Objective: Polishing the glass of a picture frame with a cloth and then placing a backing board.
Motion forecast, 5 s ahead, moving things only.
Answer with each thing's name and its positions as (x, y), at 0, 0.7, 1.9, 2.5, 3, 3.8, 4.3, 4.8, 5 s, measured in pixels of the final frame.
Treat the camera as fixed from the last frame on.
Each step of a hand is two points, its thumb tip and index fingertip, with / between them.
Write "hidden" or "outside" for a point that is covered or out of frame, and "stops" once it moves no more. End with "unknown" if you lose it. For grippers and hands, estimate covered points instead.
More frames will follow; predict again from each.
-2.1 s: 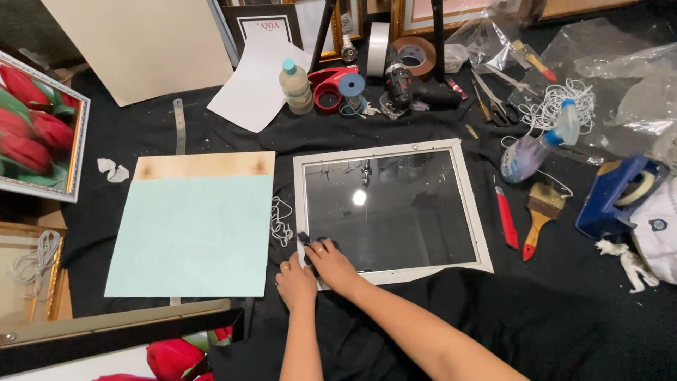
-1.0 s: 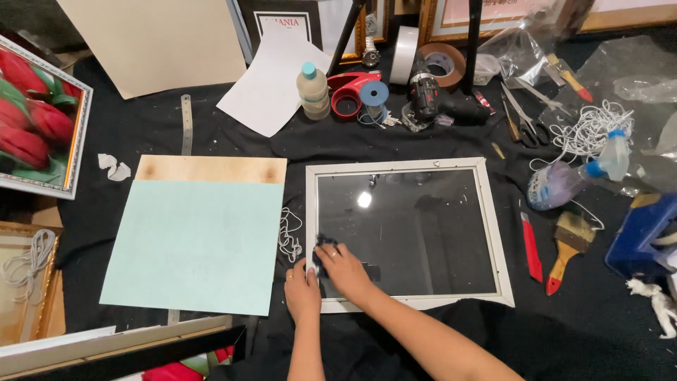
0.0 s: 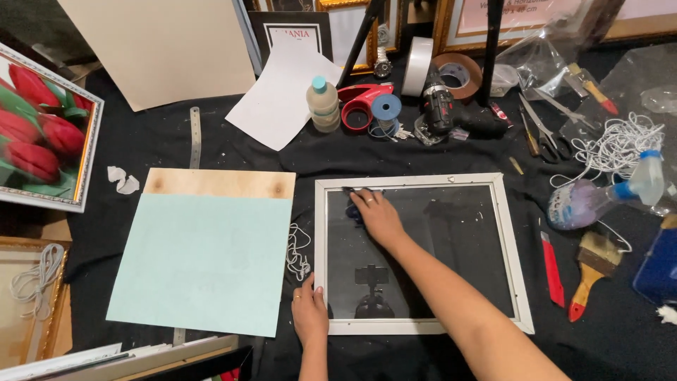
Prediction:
dark blue polishing cloth: (358, 204) (443, 192) (423, 212) (428, 252) (402, 257) (485, 277) (334, 290) (459, 280) (487, 280)
left hand: (317, 290)/(312, 275) (317, 290)/(313, 276) (317, 287)/(311, 273) (317, 286)/(308, 272) (329, 314)/(313, 288) (340, 328)/(314, 291) stops
right hand: (368, 213)/(354, 193) (440, 198)/(450, 190) (422, 220)/(429, 202) (445, 258)/(430, 235) (409, 270)/(406, 244) (495, 285)/(489, 267) (339, 317)/(329, 296) (462, 293)/(451, 288) (504, 297)/(493, 286)

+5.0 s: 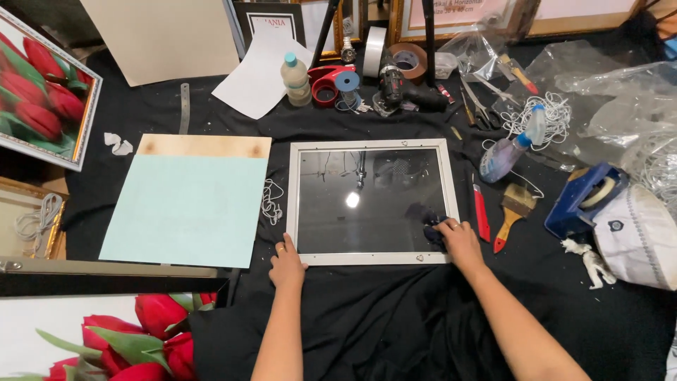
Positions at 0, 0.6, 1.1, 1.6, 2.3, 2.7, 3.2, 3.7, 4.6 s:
dark blue polishing cloth: (432, 225) (339, 233) (353, 228) (398, 231) (369, 216) (305, 202) (415, 215) (310, 186) (309, 162)
left hand: (306, 265)/(284, 236) (309, 266)/(287, 235) (306, 265)/(285, 235) (315, 243)/(314, 233) (378, 231)/(382, 225) (309, 219)/(314, 204) (434, 223)/(439, 204) (312, 200)/(313, 184) (312, 175)/(311, 161)
right hand: (445, 238)/(436, 230) (347, 243)/(342, 241) (364, 237)/(356, 233) (404, 240)/(397, 229) (450, 223)/(447, 217) (449, 227)/(457, 213) (448, 222)/(461, 208) stops

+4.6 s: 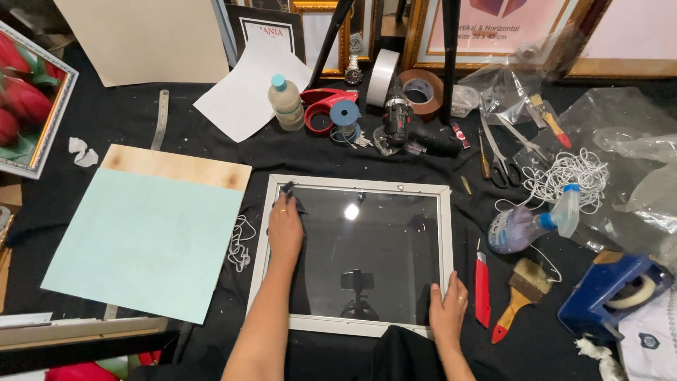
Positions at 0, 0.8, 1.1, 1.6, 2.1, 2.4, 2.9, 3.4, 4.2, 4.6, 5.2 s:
dark blue polishing cloth: (289, 198) (403, 226) (285, 233) (417, 279) (276, 280) (314, 288) (400, 316) (299, 302) (342, 313) (281, 297) (384, 282)
left hand: (290, 213)/(292, 198) (395, 244)/(413, 223) (285, 246)/(280, 224) (426, 285)/(428, 262) (271, 288)/(274, 269) (315, 296)/(319, 274) (398, 310)/(405, 306) (297, 299)/(303, 290) (343, 309)/(346, 305) (283, 294)/(282, 283) (379, 283)/(381, 282)
right hand: (437, 287)/(455, 273) (434, 286)/(454, 271) (436, 285)/(454, 270) (443, 283)/(452, 270) (443, 289)/(451, 268) (445, 292)/(451, 271) (448, 301)/(455, 279) (445, 301)/(455, 285) stops

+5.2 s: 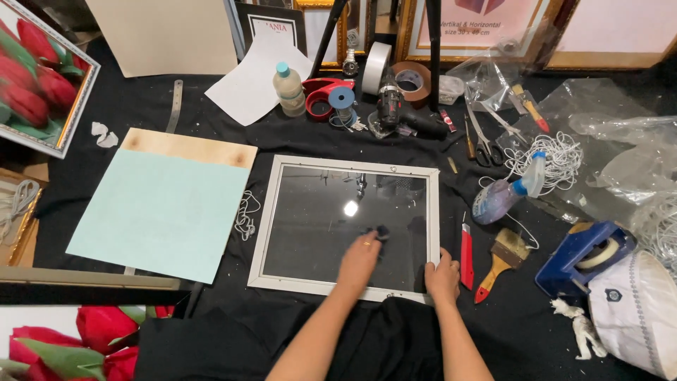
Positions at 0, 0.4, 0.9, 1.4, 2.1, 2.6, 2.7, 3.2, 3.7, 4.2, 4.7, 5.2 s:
dark blue polishing cloth: (377, 236) (287, 243) (418, 273) (482, 281) stops
light blue backing sheet: (163, 212) (163, 212) (163, 212) (164, 212) (252, 220) (369, 234) (377, 232) (348, 227) stops
left hand: (374, 248)/(376, 248) (293, 250)/(288, 243) (299, 255)/(301, 248) (215, 265)/(223, 278) (322, 271)/(321, 273) (303, 271)/(306, 278) (279, 262)/(279, 262) (303, 308)/(298, 274) (301, 308)/(294, 273) (303, 300)/(290, 269) (286, 274)/(260, 255) (283, 270)/(268, 248)
right hand: (432, 263)/(441, 250) (425, 270)/(438, 249) (416, 268)/(428, 257) (454, 281)/(473, 262) (396, 273)/(394, 272) (446, 268)/(451, 259) (453, 271)/(459, 263) (429, 262)/(448, 247) (419, 276)/(433, 255) (424, 262)/(438, 246) (384, 211)/(411, 190) (389, 194)/(406, 178)

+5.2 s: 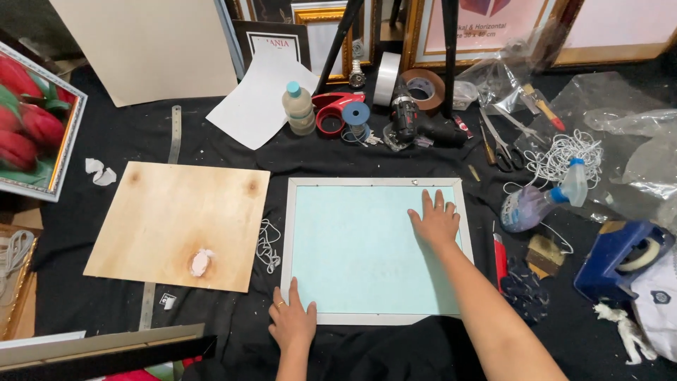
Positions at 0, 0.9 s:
left hand: (313, 303)/(292, 280) (252, 287)/(252, 290)
right hand: (412, 210)/(427, 191) (462, 258)/(479, 247)

